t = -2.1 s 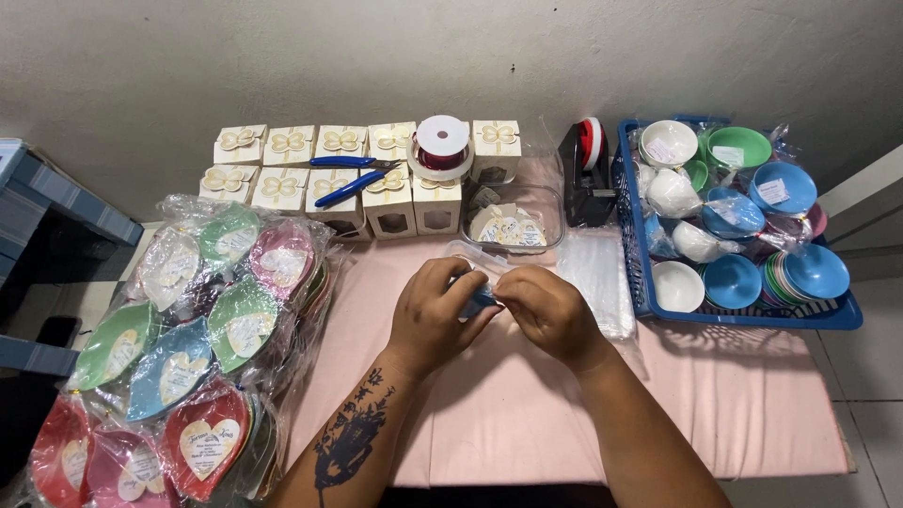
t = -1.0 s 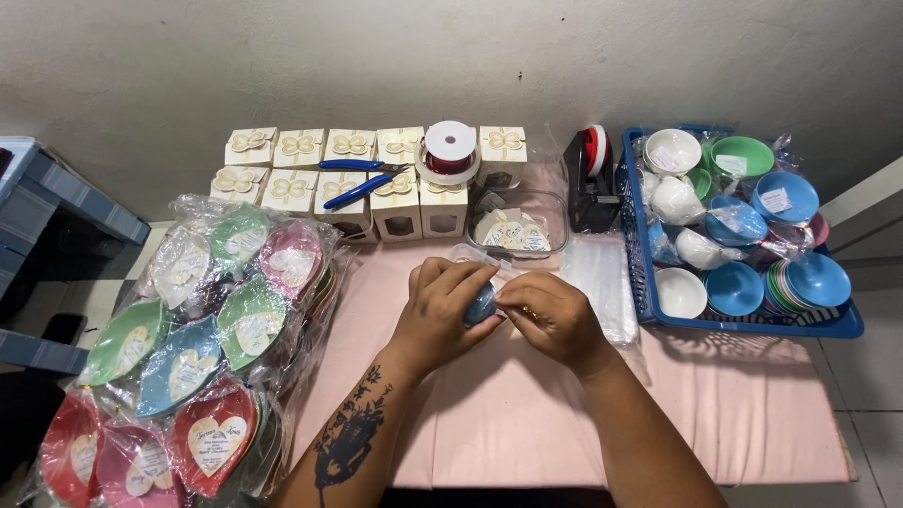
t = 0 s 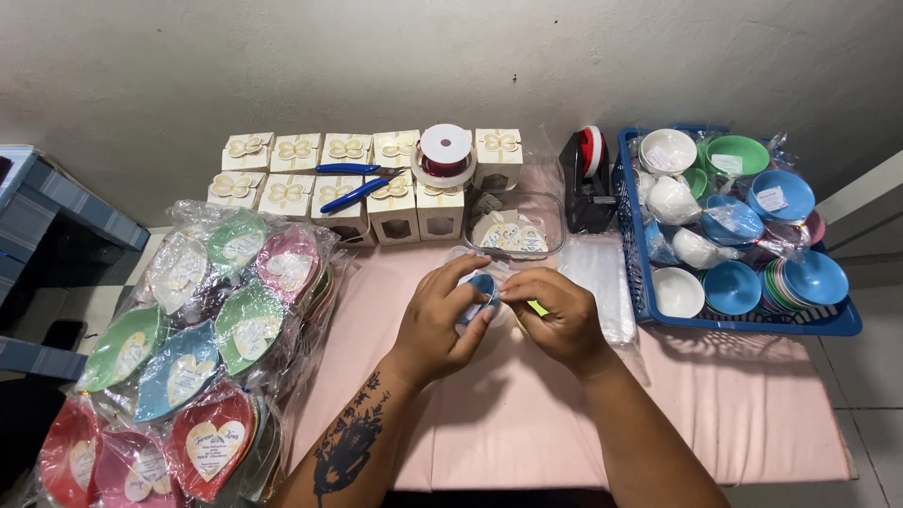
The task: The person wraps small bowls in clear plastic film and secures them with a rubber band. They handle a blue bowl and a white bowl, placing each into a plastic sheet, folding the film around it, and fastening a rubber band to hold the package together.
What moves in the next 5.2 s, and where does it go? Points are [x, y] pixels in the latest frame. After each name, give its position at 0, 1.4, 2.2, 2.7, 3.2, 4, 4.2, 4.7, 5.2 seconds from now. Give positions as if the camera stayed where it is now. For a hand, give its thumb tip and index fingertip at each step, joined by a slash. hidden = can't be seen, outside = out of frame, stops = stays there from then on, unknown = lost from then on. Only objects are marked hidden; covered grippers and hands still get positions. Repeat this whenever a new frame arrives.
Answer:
blue bowl in clear plastic bag: [477, 296] [491, 364] [488, 374] [490, 339] [482, 370] [496, 350] [495, 347] [490, 334] [491, 333]
left hand: [491, 307]/[483, 304] [509, 330]/[515, 337] [515, 340]/[522, 352] [502, 309]/[507, 311] [511, 331]/[521, 346] [510, 314]/[508, 319] [505, 312]/[505, 320] [497, 305]/[495, 314] [492, 300]/[492, 313]
right hand: [503, 293]/[500, 298] [507, 308]/[502, 304] [510, 331]/[502, 327] [505, 298]/[499, 295] [533, 318]/[509, 265] [512, 285]/[513, 290] [512, 281]/[514, 292] [542, 265]/[526, 283] [540, 316]/[538, 309]

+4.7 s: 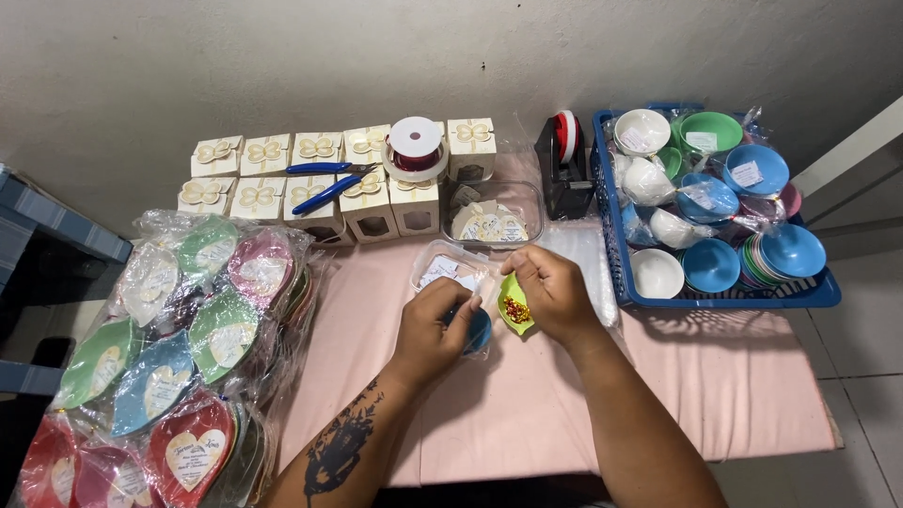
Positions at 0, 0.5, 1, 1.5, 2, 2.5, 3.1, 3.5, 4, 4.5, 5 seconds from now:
red twist tie: hidden hidden hidden [512, 300] [493, 292] [482, 301] [479, 292] [481, 295] [483, 297] [481, 290] [476, 287]
right hand: [519, 255]/[505, 274] [524, 306]/[522, 299] [520, 297]/[524, 293] [519, 298]/[521, 295] [494, 299]/[498, 291] [486, 303]/[484, 293] [484, 292]/[486, 285] [485, 297]/[484, 286] [487, 300]/[486, 291] [488, 290]/[487, 278] [482, 289]/[482, 279]

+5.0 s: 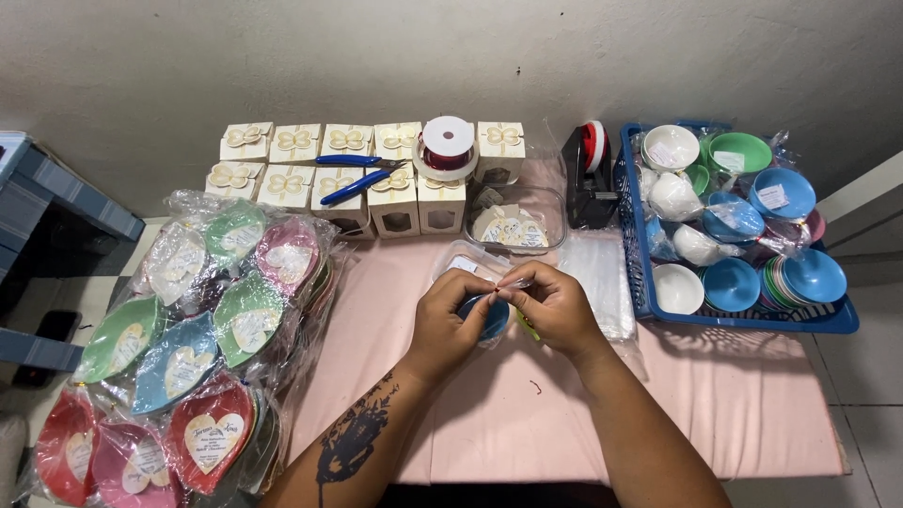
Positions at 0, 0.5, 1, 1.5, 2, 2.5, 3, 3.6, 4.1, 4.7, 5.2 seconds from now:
blue bowl in clear plastic bag: [488, 315] [486, 312] [487, 309] [491, 320] [480, 324] [478, 320] [486, 329] [483, 329] [485, 332] [485, 326] [483, 325]

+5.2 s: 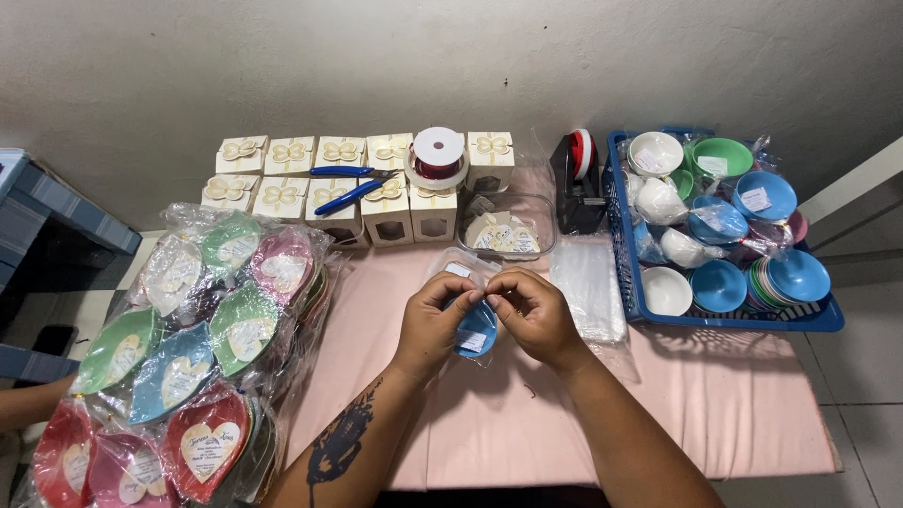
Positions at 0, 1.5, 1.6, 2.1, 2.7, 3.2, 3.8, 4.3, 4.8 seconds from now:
blue bowl in clear plastic bag: [476, 330] [468, 309] [466, 308] [468, 307] [470, 308] [472, 312] [479, 329] [492, 359] [508, 309]
left hand: [482, 292]/[478, 292] [473, 291]/[473, 295] [475, 290]/[472, 295] [477, 289]/[477, 293] [478, 292]/[475, 289] [484, 294]/[485, 287] [490, 303]/[485, 299] [495, 318]/[491, 326] [439, 315]/[455, 282]
right hand: [491, 295]/[489, 292] [485, 297]/[481, 287] [483, 297]/[478, 279] [478, 302]/[476, 285] [488, 295]/[489, 290] [491, 294]/[492, 292] [495, 291]/[496, 291] [495, 300]/[491, 301] [561, 274]/[557, 269]

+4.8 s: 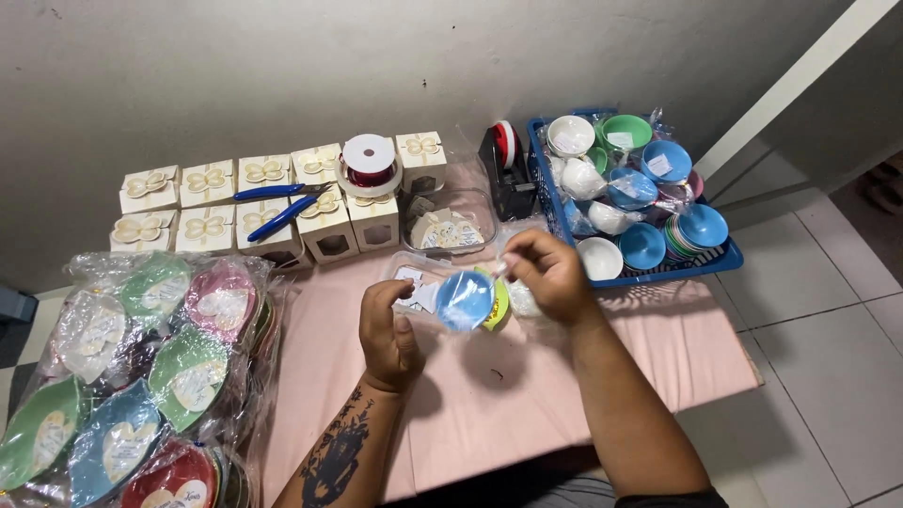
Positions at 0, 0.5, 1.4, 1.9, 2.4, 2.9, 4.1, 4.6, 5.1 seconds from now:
blue bowl in clear plastic bag: [464, 301] [608, 152] stops
clear plastic bag: hidden hidden hidden hidden hidden [533, 270] [558, 313] [632, 362] [476, 264]
red twist tie: [497, 374] [497, 374] [490, 340] [499, 294] hidden hidden hidden hidden hidden
left hand: [399, 319]/[409, 284] [415, 301]/[432, 288] [426, 303]/[438, 299] [431, 302]/[441, 297] [524, 366]/[532, 354] [532, 344]/[540, 316] [543, 353]/[525, 334] [541, 344]/[547, 317] [455, 271]/[454, 270]
right hand: [508, 258]/[504, 254] [635, 188]/[663, 169] [496, 349]/[494, 343] [513, 298]/[502, 293] [572, 347]/[564, 329] [555, 314]/[550, 298] [614, 336]/[603, 343] [689, 345]/[668, 343] [521, 250]/[510, 241]

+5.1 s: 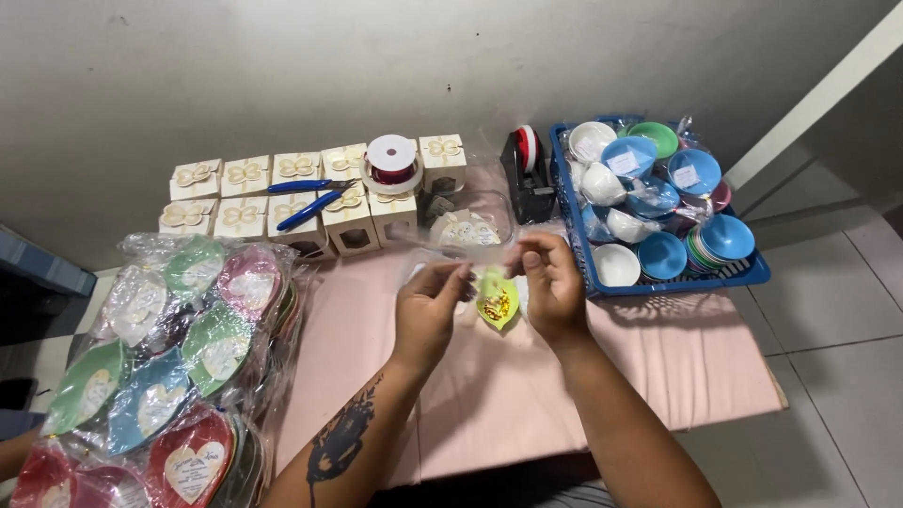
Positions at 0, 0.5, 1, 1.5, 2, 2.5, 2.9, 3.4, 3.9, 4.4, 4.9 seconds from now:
clear plastic bag: [487, 264] [457, 263] [447, 268] [423, 259] [424, 270] [411, 273] [422, 273] [434, 283] [423, 281] stops
left hand: [466, 269]/[466, 269] [442, 273]/[447, 282] [438, 273]/[443, 267] [385, 253]/[407, 254] [377, 256]/[400, 246] [369, 262]/[389, 232] [390, 258]/[409, 234] [414, 267]/[424, 233] [401, 268]/[412, 240] stops
right hand: [530, 252]/[521, 242] [472, 258]/[484, 246] [479, 262]/[495, 220] [452, 301]/[421, 281] [447, 306]/[409, 297] [445, 314]/[440, 295] [428, 319]/[425, 296] [434, 324]/[425, 266] [569, 240]/[568, 235] [658, 265]/[652, 258] [629, 265]/[628, 253]

